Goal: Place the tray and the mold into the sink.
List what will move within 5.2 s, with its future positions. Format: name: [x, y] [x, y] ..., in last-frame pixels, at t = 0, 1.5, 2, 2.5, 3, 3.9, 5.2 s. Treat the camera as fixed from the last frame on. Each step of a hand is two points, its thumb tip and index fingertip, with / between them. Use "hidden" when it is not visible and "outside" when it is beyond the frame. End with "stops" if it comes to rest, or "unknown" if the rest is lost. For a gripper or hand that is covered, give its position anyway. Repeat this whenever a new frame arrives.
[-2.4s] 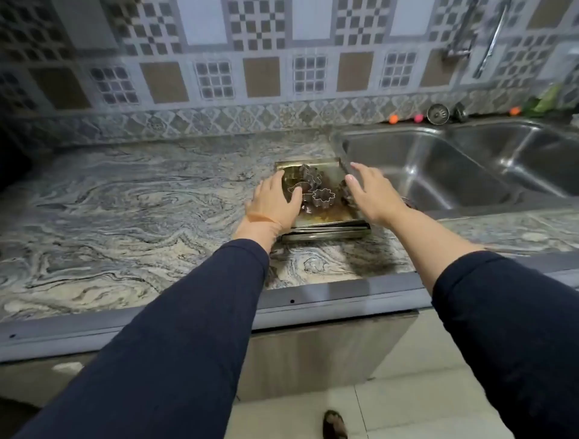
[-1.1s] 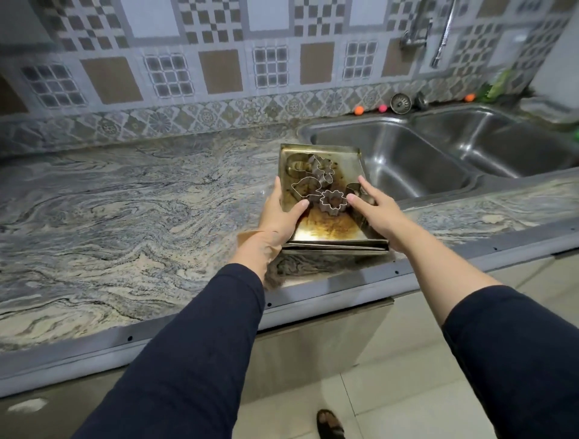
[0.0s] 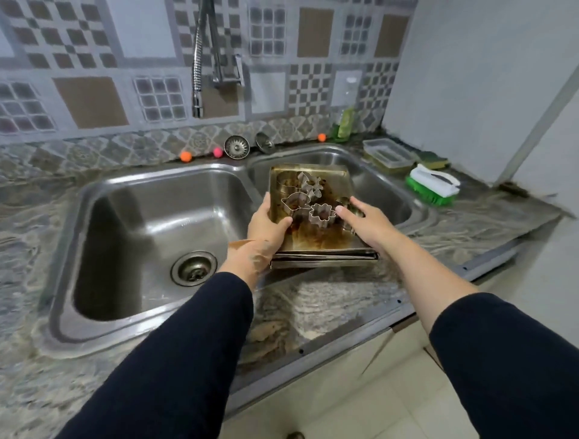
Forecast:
stained metal baking tray: [317, 210] [324, 222] [324, 222] [324, 222] [324, 222] [325, 220] [343, 176]
bunch of metal cookie cutter molds: [308, 199] [326, 208] [320, 208] [321, 208] [280, 197] [285, 201] [285, 201]
left hand: [289, 218]/[274, 191] [320, 219]/[315, 195] [318, 220]/[313, 204] [324, 221]/[316, 205] [289, 204]/[276, 201] [313, 219]/[305, 219] [322, 170]/[310, 161]
right hand: [336, 206]/[350, 195] [334, 214]/[332, 197] [334, 223]/[326, 210] [335, 222]/[327, 211] [284, 195]/[282, 190] [344, 217]/[341, 208] [421, 181]/[422, 160]

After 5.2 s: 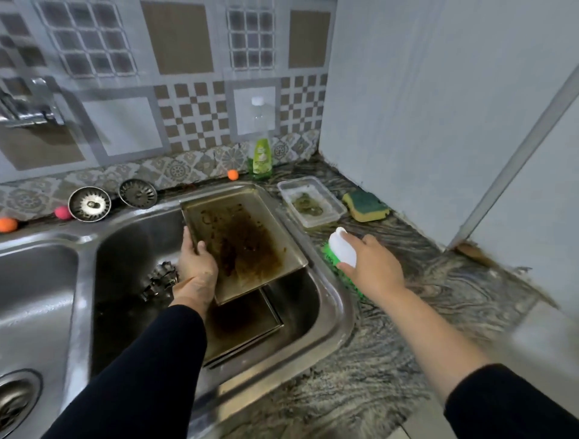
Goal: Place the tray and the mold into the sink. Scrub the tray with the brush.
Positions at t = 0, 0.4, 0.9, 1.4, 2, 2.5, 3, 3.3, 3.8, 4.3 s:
stained metal baking tray: [242, 241] [238, 237] [233, 243] [233, 242] [211, 253] [198, 256] [186, 247] [173, 249] [203, 252] [207, 251]
white scrub brush with green bristles: [344, 255] [337, 213] [305, 199] [240, 207] [221, 231] [170, 241] [163, 233] [188, 226] [211, 175] [240, 175]
left hand: [199, 243]/[185, 227] [194, 234]/[179, 215] [190, 241]/[173, 220] [190, 240]/[173, 217] [167, 250]/[149, 223] [151, 259]/[127, 232] [136, 257]/[105, 223] [130, 260]/[99, 218] [190, 258]/[169, 227] [162, 245]/[126, 226]
right hand: [338, 261]/[341, 226] [327, 211]/[335, 181] [300, 199]/[303, 178] [234, 208]/[234, 178] [213, 233]/[216, 200] [163, 247]/[159, 205] [156, 241]/[156, 199] [169, 228]/[180, 187] [182, 191]/[190, 160] [218, 179]/[241, 157]

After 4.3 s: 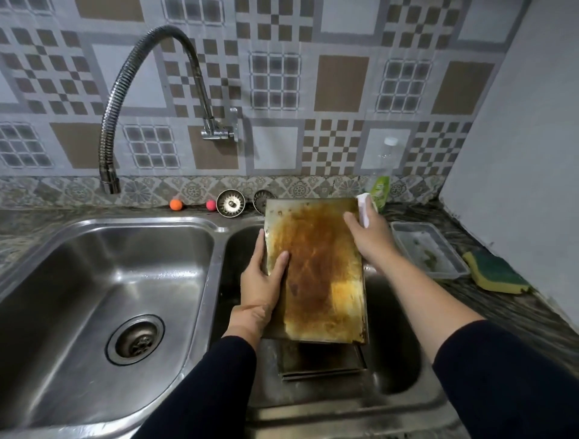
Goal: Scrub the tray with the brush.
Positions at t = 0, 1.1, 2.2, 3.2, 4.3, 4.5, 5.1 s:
stained metal baking tray: [317, 270] [307, 241] [288, 250] [145, 338] [140, 348] stops
white scrub brush with green bristles: [365, 208] [309, 248] [336, 168] [265, 268] [364, 258] [415, 240] [421, 244]
left hand: [286, 254]/[262, 230] [273, 228]/[265, 198] [264, 236]/[248, 208] [119, 322]/[114, 306] [240, 282]/[250, 278] [285, 321]/[291, 315] [279, 331]/[284, 302]
right hand: [347, 209]/[369, 192] [303, 260]/[319, 214] [320, 176]/[319, 162] [260, 279]/[268, 232] [357, 271]/[355, 224] [407, 251]/[409, 210] [413, 251]/[421, 221]

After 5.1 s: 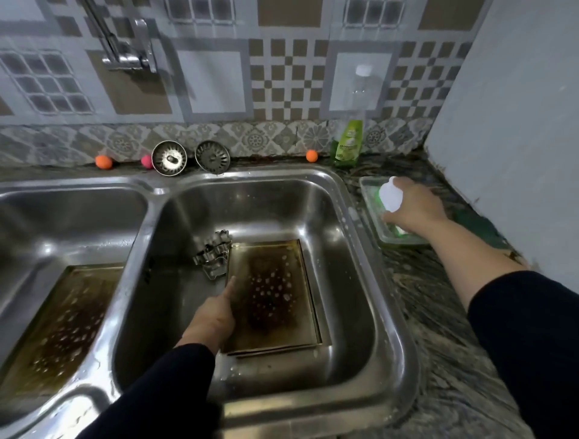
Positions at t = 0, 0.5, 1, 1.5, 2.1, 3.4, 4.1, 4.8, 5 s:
stained metal baking tray: [270, 295] [273, 286] [227, 238] [198, 215] [213, 207] [259, 201] [234, 246] [249, 201] [258, 208]
white scrub brush with green bristles: [393, 204] [337, 202] [241, 251] [187, 238] [184, 191] [313, 155] [331, 156] [241, 172] [237, 154]
left hand: [226, 306]/[235, 273] [235, 283]/[224, 248] [184, 236]/[176, 199] [146, 223]/[132, 181] [158, 227]/[144, 171] [228, 258]/[232, 204] [179, 217]/[162, 188] [201, 172]/[178, 141] [207, 182]/[184, 154]
right hand: [383, 213]/[395, 176] [324, 210]/[336, 163] [236, 262]/[248, 210] [180, 249]/[189, 195] [176, 192]/[184, 139] [256, 158]/[302, 118] [302, 147]/[328, 112] [229, 176]/[241, 106] [225, 154]/[241, 83]

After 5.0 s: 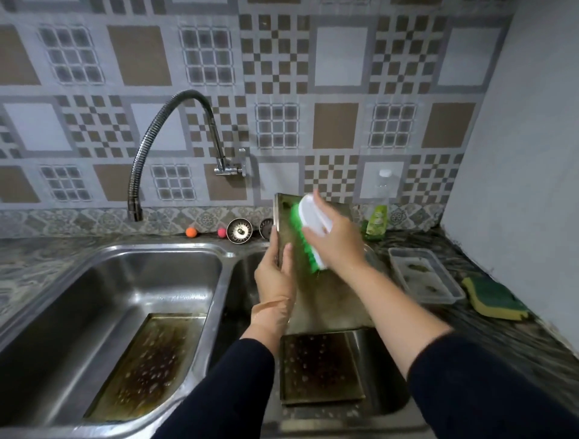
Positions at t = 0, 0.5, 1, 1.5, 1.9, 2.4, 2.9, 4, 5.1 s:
stained metal baking tray: [318, 264] [301, 273] [268, 254] [195, 261] [174, 312] [162, 362] [157, 364] [150, 362] [150, 362]
stained metal baking tray: [320, 367] [320, 367] [320, 367] [320, 367] [320, 367] [320, 367] [320, 367] [320, 367] [315, 326]
white scrub brush with green bristles: [310, 228] [299, 236] [309, 194] [247, 170] [227, 237] [259, 284] [264, 300] [415, 268] [338, 297]
left hand: [288, 246]/[274, 228] [276, 254]/[261, 230] [266, 269]/[267, 235] [181, 248]/[170, 224] [154, 291]/[141, 269] [144, 356]/[129, 324] [152, 335]/[148, 319] [299, 354]/[298, 348] [283, 317]/[274, 292]
right hand: [303, 228]/[315, 189] [293, 236]/[309, 198] [275, 199]/[297, 171] [241, 174]/[245, 148] [205, 227]/[226, 200] [250, 292]/[267, 256] [252, 307]/[267, 277] [406, 269]/[412, 245] [333, 300]/[338, 270]

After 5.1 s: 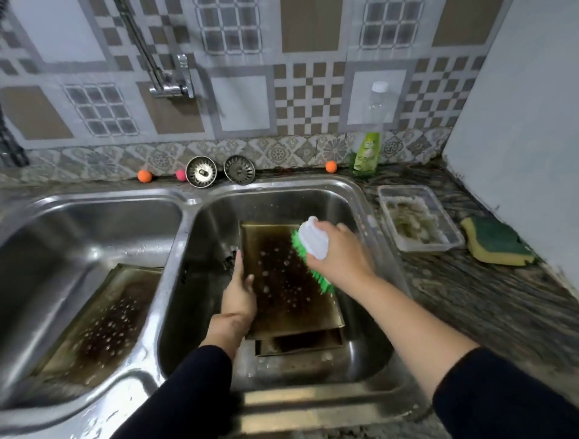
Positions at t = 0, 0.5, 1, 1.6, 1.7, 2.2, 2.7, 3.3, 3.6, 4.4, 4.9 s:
stained metal baking tray: [288, 281] [259, 226] [254, 219] [246, 211] [226, 207] [254, 211] [263, 232] [250, 180] [273, 183] [239, 179] [281, 161]
white scrub brush with green bristles: [313, 249] [275, 177] [258, 176] [208, 198] [207, 239] [287, 133] [305, 120] [253, 206] [270, 109] [239, 223] [327, 122]
left hand: [251, 273]/[241, 244] [214, 227]/[199, 193] [219, 215]/[204, 178] [201, 219]/[187, 175] [191, 218]/[173, 175] [231, 251]/[234, 194] [225, 222]/[208, 198] [205, 175]/[192, 150] [218, 168]/[208, 140] [192, 174]/[182, 145] [267, 211]/[266, 170]
right hand: [306, 254]/[314, 217] [265, 175]/[279, 138] [246, 171]/[264, 137] [199, 196]/[213, 153] [196, 244]/[209, 200] [234, 142]/[293, 102] [285, 136]/[334, 102] [242, 222]/[253, 167] [260, 115]/[279, 54] [228, 228]/[247, 177] [269, 124]/[319, 93]

